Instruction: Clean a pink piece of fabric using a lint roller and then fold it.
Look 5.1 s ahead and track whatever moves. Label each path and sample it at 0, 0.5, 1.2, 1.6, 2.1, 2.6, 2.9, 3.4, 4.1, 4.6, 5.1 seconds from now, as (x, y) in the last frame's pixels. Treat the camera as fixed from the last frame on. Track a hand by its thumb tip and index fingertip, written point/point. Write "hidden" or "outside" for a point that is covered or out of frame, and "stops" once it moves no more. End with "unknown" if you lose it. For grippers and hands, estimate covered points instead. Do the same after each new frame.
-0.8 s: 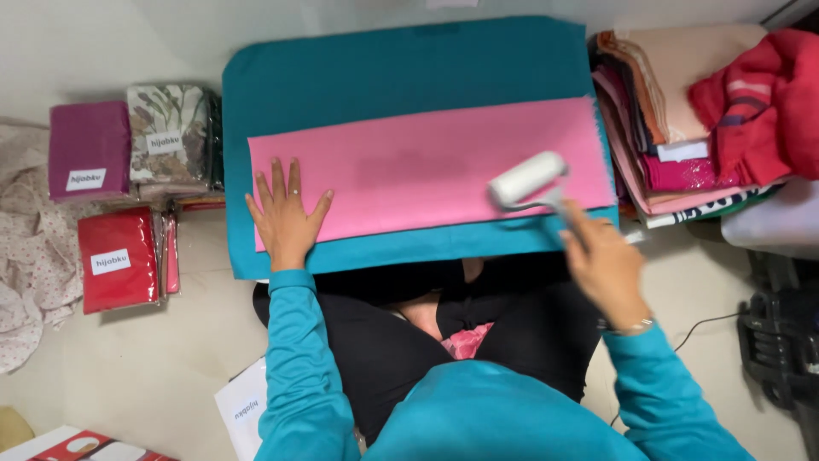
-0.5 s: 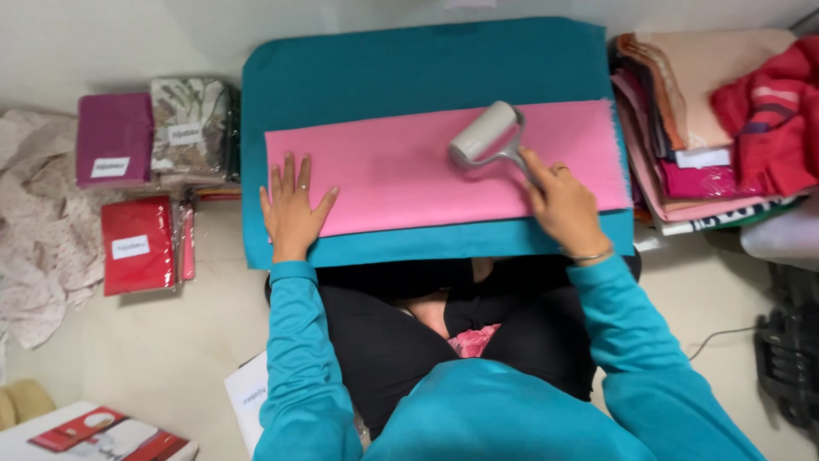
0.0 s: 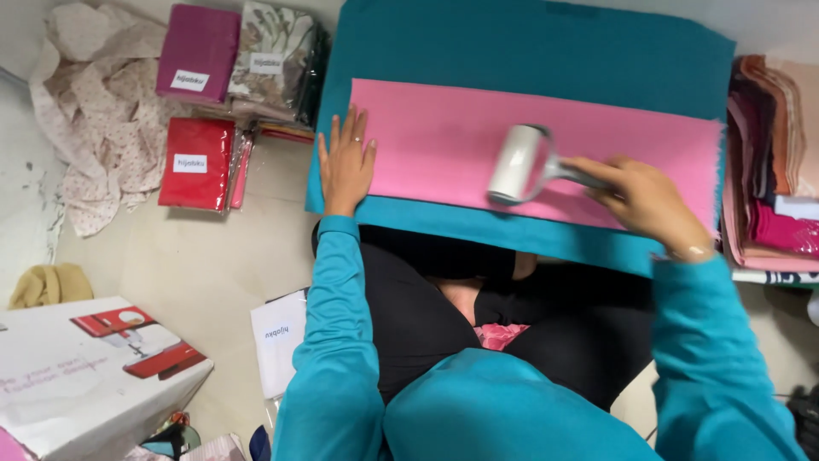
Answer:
white and grey lint roller: (532, 166) (376, 125) (590, 193) (575, 114) (638, 215) (675, 152) (688, 216) (661, 51) (664, 51) (664, 51) (678, 10)
pink fabric strip: (531, 155) (531, 155) (531, 155) (531, 155) (531, 155) (531, 155) (531, 155) (531, 155) (555, 141) (508, 160) (503, 157)
left hand: (373, 142)/(364, 112) (337, 139)/(322, 100) (380, 148)/(366, 115) (379, 148)/(364, 118) (378, 147)/(363, 119) (376, 148)/(361, 121) (400, 183)/(394, 136) (363, 176)/(385, 158) (316, 65)/(325, 62) (342, 94)/(327, 103) (336, 146)/(325, 140)
right hand: (586, 192)/(567, 163) (427, 143)/(400, 119) (632, 236)/(627, 193) (599, 167)/(603, 129) (651, 275)/(662, 237) (673, 212)/(694, 180) (692, 275)/(718, 238) (663, 111)/(687, 67) (817, 189)/(801, 149) (707, 114)/(727, 96) (690, 63)/(708, 30)

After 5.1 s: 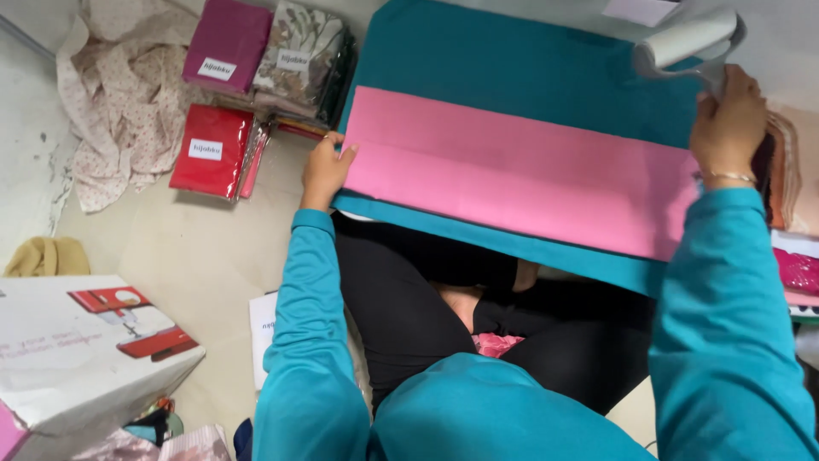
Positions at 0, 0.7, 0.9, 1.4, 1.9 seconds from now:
white and grey lint roller: (694, 50) (375, 121) (432, 146) (546, 197) (528, 177)
left hand: (355, 147)/(344, 141) (343, 154)/(338, 143) (342, 159)/(353, 142) (401, 136)/(403, 116) (418, 134)/(400, 101)
right hand: (701, 100)/(719, 71) (404, 139)/(393, 118) (463, 169)/(450, 143) (577, 230)/(566, 199) (549, 215)/(546, 182)

